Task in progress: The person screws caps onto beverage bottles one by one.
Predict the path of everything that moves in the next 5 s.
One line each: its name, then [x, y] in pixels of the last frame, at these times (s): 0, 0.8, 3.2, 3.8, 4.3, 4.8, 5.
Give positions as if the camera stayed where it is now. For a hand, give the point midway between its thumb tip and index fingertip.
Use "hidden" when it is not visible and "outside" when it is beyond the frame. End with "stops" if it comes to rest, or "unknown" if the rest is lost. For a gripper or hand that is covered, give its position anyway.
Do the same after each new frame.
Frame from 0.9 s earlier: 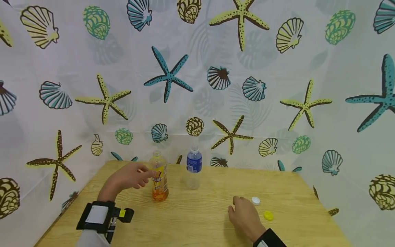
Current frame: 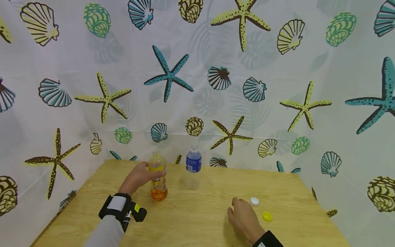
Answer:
orange drink bottle with yellow label: [158, 177] [158, 177] [196, 194] [200, 194] stops
yellow bottle cap: [267, 216] [267, 216] hidden hidden [234, 171] [221, 170] [219, 173]
left hand: [162, 166] [163, 165] [205, 184] [210, 186] [209, 187] stops
right hand: [230, 203] [231, 203] [253, 203] [239, 179] [232, 170] [221, 168] [219, 169]

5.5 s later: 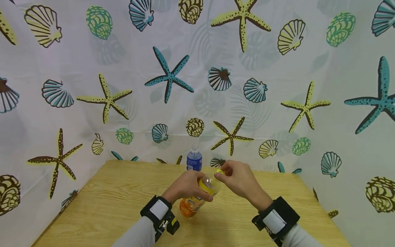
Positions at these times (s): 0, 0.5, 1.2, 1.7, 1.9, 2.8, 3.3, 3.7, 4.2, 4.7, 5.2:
right hand: [218, 171] [216, 169] [219, 175] stops

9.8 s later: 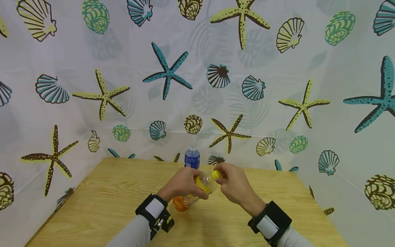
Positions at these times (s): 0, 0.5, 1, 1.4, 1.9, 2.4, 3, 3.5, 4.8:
orange drink bottle with yellow label: [194, 191] [196, 191] [196, 190] [194, 191] [194, 191] [195, 191] [177, 172] [149, 162] [131, 169]
yellow bottle cap: [217, 175] [218, 174] [218, 173] [216, 176] [216, 176] [217, 175] [191, 150] [153, 138] [129, 145]
left hand: [209, 186] [211, 186] [210, 185] [207, 187] [208, 187] [209, 186] [188, 164] [156, 151] [137, 158]

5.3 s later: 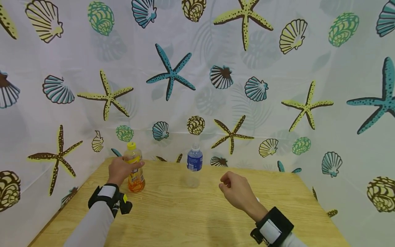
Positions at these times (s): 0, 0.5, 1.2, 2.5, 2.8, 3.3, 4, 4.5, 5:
clear bottle with blue label: [194, 167] [194, 167] [194, 167] [199, 168] [199, 169] [194, 174] [196, 186] [201, 185] [201, 185]
left hand: [140, 159] [140, 182] [179, 173] [200, 157] [200, 159] [198, 165] [201, 178] [205, 177] [207, 178]
right hand: [220, 181] [221, 183] [226, 197] unknown

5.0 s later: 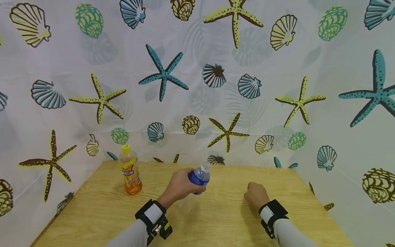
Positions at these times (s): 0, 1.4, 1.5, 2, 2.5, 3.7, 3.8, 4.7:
white bottle cap with blue logo: hidden [216, 163] [215, 165] [213, 169] [215, 171] stops
right hand: [247, 189] [215, 161] [214, 162] [213, 167] [214, 168] stops

